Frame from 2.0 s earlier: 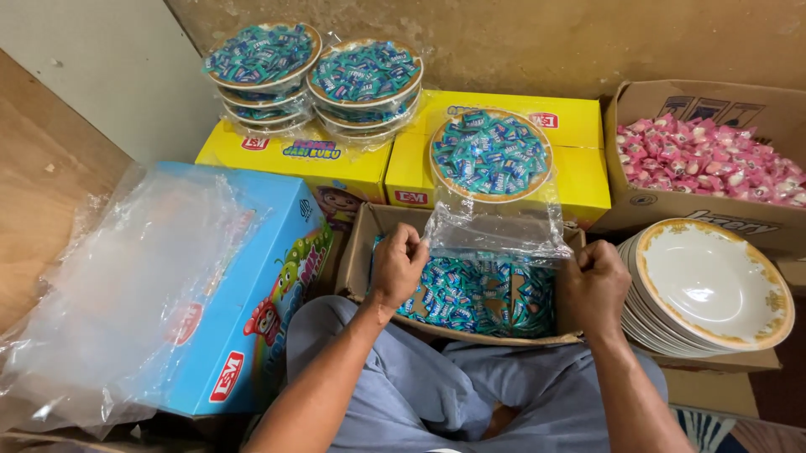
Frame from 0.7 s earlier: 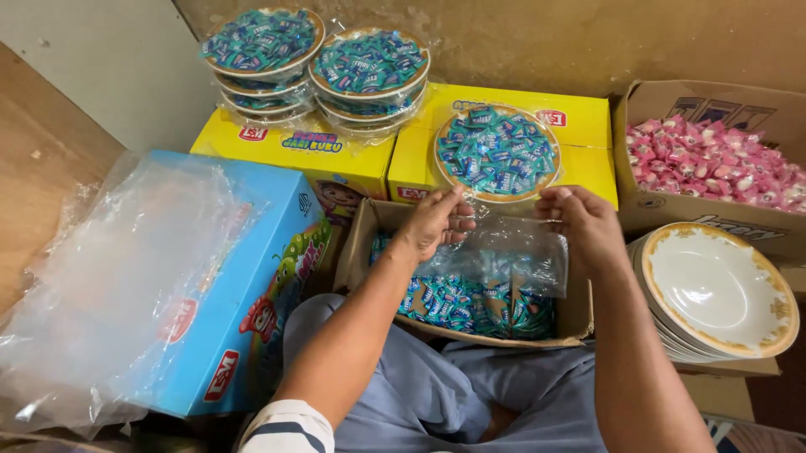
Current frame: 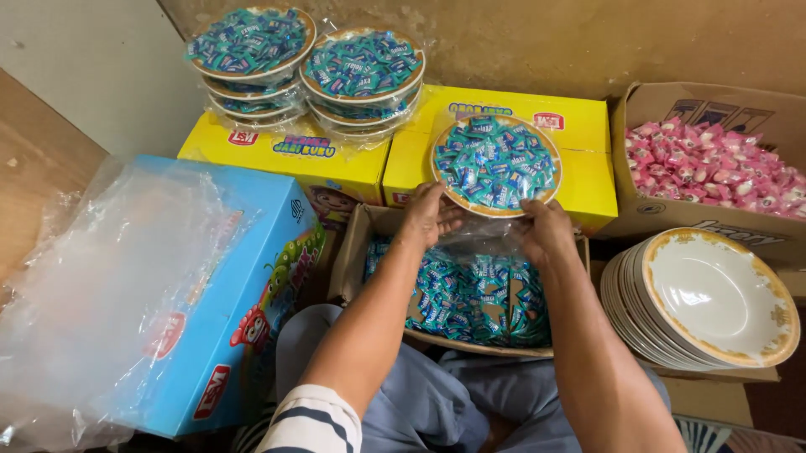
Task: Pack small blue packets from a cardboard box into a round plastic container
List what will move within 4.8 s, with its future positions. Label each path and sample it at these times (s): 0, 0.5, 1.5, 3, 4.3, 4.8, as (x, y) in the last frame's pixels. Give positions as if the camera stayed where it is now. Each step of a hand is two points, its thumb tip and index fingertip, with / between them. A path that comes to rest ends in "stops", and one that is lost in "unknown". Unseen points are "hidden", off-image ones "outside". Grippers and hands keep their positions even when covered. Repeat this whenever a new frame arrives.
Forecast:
plastic-wrapped plate of blue packets: (496, 164) (481, 214) (452, 213) (364, 45) (355, 51) (355, 51)
left hand: (445, 180)/(443, 184) (400, 251)/(433, 255) (378, 221)/(381, 215) (348, 72)/(299, 44) (564, 246)/(561, 251) (633, 296)/(607, 269)
right hand: (522, 196)/(534, 199) (521, 255)/(528, 243) (524, 229)/(504, 217) (387, 84)/(426, 29) (739, 280)/(765, 276) (757, 340)/(752, 341)

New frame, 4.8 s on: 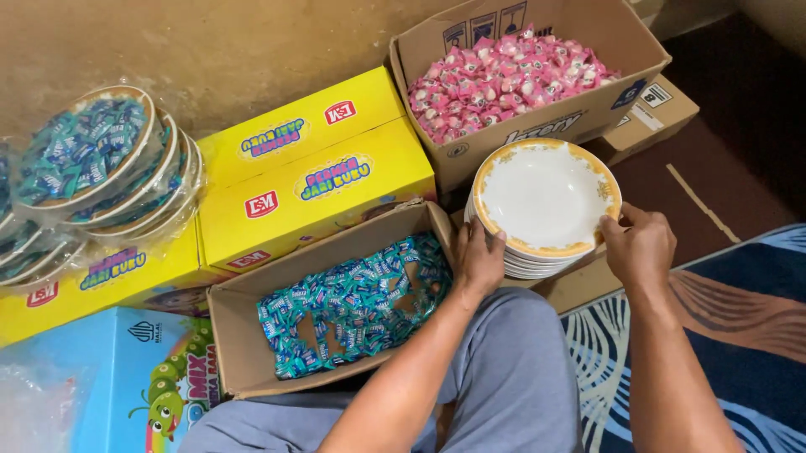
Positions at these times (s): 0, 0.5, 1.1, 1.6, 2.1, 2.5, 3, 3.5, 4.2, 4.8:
white plate with gold rim: (547, 198) (546, 197) (312, 163) (291, 162) (280, 197) (280, 197) (280, 197) (280, 197) (326, 154) (391, 176)
clear plastic bag: (32, 409) (32, 409) (32, 409) (32, 409) (32, 409) outside outside (45, 311) (260, 196) (284, 179)
left hand: (500, 232)/(474, 215) (483, 231)/(471, 206) (285, 204)/(271, 191) (278, 233)/(277, 227) (63, 432)/(28, 431) outside outside outside (239, 267)/(212, 253) (258, 231)/(246, 227)
right hand: (608, 218)/(608, 218) (611, 226)/(631, 213) (381, 164)/(390, 152) (363, 172)/(367, 167) (250, 278)/(254, 286) (139, 367)/(152, 371) (106, 360)/(84, 328) (228, 265)/(238, 265) (369, 127)/(378, 129) (429, 170)/(434, 161)

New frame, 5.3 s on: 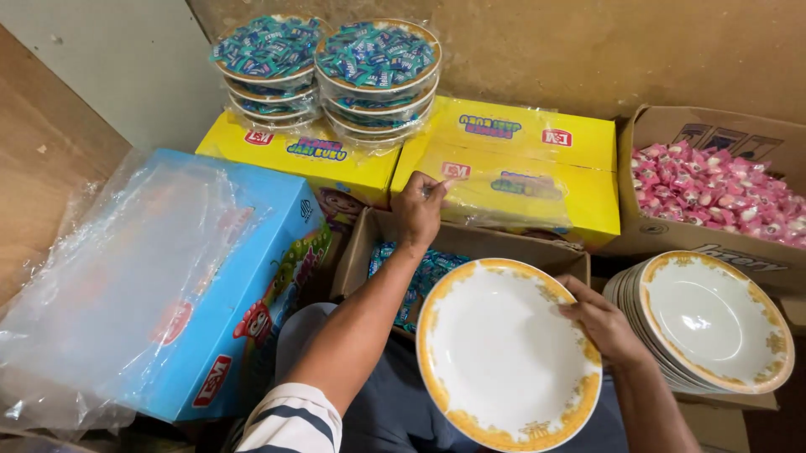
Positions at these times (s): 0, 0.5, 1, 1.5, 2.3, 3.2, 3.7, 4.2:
white plate with gold rim: (508, 354) (497, 301) (498, 264) (486, 240) (482, 216) (499, 189) (489, 173) (492, 162)
clear plastic bag: (497, 166) (487, 174) (480, 168) (479, 174) (490, 180) (494, 179) (487, 175) (492, 171)
left hand: (448, 182)/(437, 190) (446, 201)/(438, 200) (436, 224)/(412, 179) (431, 234)/(430, 234) (421, 214)/(419, 194) (461, 242)/(466, 249) (469, 228)/(435, 192) (463, 215)/(468, 203)
right hand: (563, 310)/(546, 290) (559, 290)/(546, 268) (558, 281)/(561, 265) (543, 262)/(554, 250) (537, 266)/(555, 228) (505, 237)/(538, 228) (534, 219)/(555, 201) (510, 227)/(504, 226)

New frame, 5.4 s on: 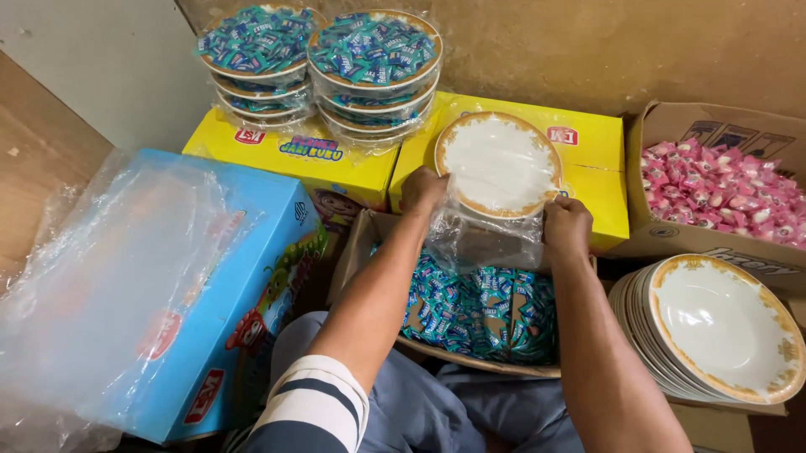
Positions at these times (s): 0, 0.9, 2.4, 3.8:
left hand: (454, 180)/(443, 189) (437, 180)/(437, 199) stops
right hand: (547, 204)/(551, 202) (559, 206)/(562, 205) (537, 236)/(554, 230) (550, 198)/(546, 192)

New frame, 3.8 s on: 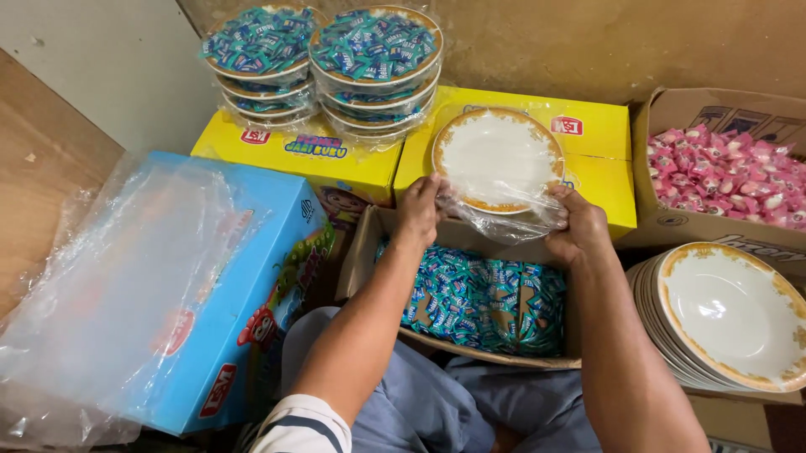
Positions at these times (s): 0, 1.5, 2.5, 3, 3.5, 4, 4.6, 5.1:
left hand: (439, 173)/(446, 182) (439, 189)/(447, 184) (465, 169)/(457, 179) (477, 189)/(464, 169) (455, 155)/(450, 159) (466, 190)/(475, 165) (443, 191)/(440, 191) (421, 252)/(394, 236)
right hand: (556, 189)/(551, 184) (557, 190)/(552, 191) (547, 184)/(551, 189) (561, 166)/(547, 186) (548, 178)/(551, 180) (524, 199)/(530, 188) (564, 225)/(569, 220) (532, 295)/(538, 287)

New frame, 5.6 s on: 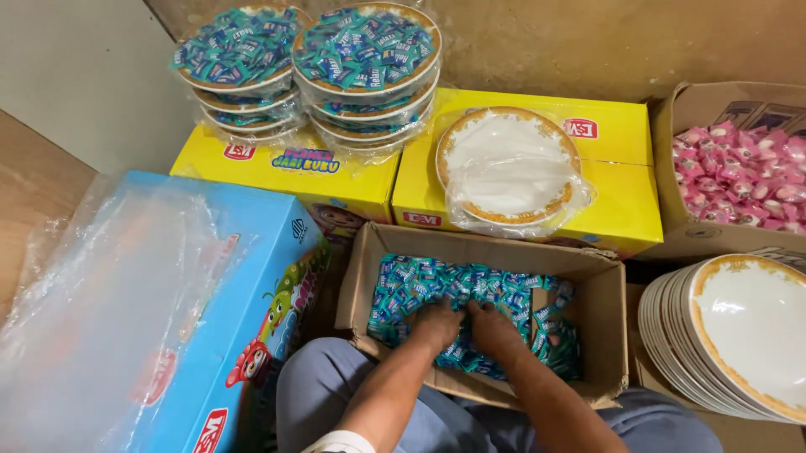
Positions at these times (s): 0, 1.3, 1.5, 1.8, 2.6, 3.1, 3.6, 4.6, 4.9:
handful of blue packets: hidden (508, 320) (507, 322) (503, 346) (515, 325) (516, 198) (500, 181) stops
left hand: (460, 317)/(453, 314) (446, 299)/(458, 290) (462, 310)/(466, 307) (475, 323)/(472, 315) (462, 286)/(472, 292) (529, 141)/(515, 174) (465, 314)/(453, 301) (462, 315)/(462, 296) (457, 313)/(456, 289)
right hand: (477, 329)/(474, 316) (536, 322)/(515, 297) (548, 309)/(513, 292) (512, 335)/(488, 314) (554, 302)/(527, 306) (593, 142)/(567, 161) (498, 305)/(502, 302) (491, 308)/(490, 308) (510, 318)/(499, 300)

